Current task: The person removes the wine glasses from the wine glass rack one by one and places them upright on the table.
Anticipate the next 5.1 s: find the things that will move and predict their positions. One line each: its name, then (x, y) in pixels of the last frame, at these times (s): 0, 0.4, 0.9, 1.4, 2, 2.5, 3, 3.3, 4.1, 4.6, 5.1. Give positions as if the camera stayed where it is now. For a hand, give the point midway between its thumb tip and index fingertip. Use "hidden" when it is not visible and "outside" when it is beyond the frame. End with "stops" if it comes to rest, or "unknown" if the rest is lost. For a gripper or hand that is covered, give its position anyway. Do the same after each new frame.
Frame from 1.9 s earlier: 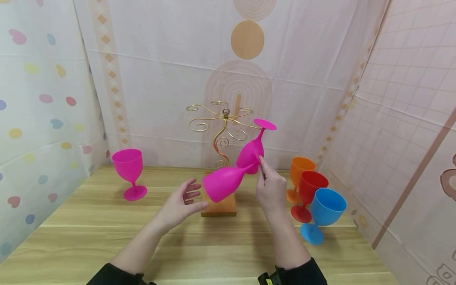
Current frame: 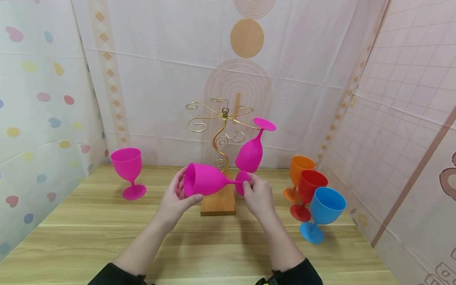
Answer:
pink plastic wine glass: (209, 180) (204, 180) (201, 181) (196, 178) (188, 178) (183, 180) (172, 179) (162, 178) (136, 178) (126, 181) (118, 185)
left hand: (186, 179) (183, 177) (181, 177) (178, 175) (175, 174) (172, 175) (161, 171) (152, 169) (126, 167) (114, 169) (108, 172)
right hand: (233, 177) (228, 180) (227, 179) (231, 173) (228, 179) (226, 186) (226, 192) (225, 195) (223, 200) stops

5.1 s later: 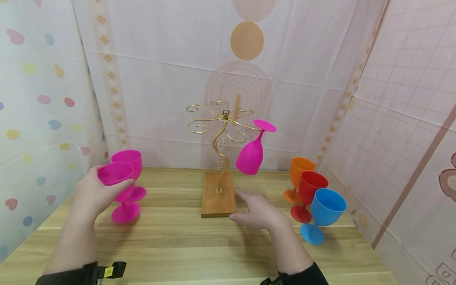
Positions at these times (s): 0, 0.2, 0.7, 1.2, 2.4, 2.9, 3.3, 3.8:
left hand: (108, 174) (106, 175) (105, 176) (103, 177) (96, 170) (102, 159) (118, 157) (144, 164)
right hand: (223, 203) (223, 203) (223, 204) (223, 205) (223, 206) (220, 206) (220, 203) (223, 189)

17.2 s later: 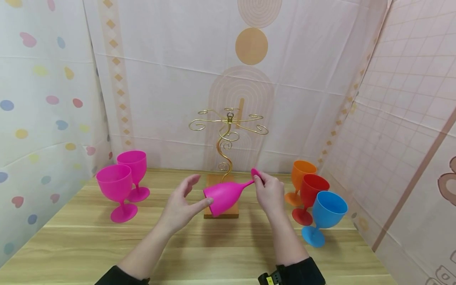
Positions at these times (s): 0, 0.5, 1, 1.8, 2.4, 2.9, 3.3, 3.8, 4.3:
pink plastic wine glass: (226, 196) (219, 193) (213, 187) (209, 189) (207, 190) (201, 187) (196, 187) (185, 191) (171, 194)
left hand: (197, 187) (193, 183) (191, 183) (191, 184) (190, 183) (186, 181) (184, 180) (176, 179) (165, 179)
right hand: (243, 172) (238, 179) (233, 181) (228, 189) (231, 187) (232, 183) stops

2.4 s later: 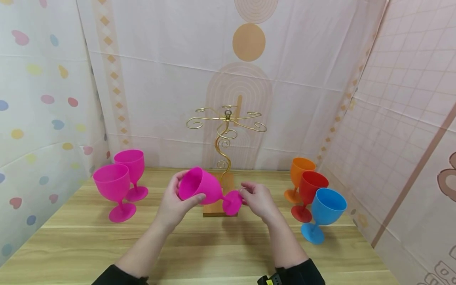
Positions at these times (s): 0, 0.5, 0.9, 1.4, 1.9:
pink plastic wine glass: (205, 188) (199, 186) (194, 186) (183, 190) (169, 193)
left hand: (188, 182) (184, 180) (182, 179) (174, 179) (162, 179)

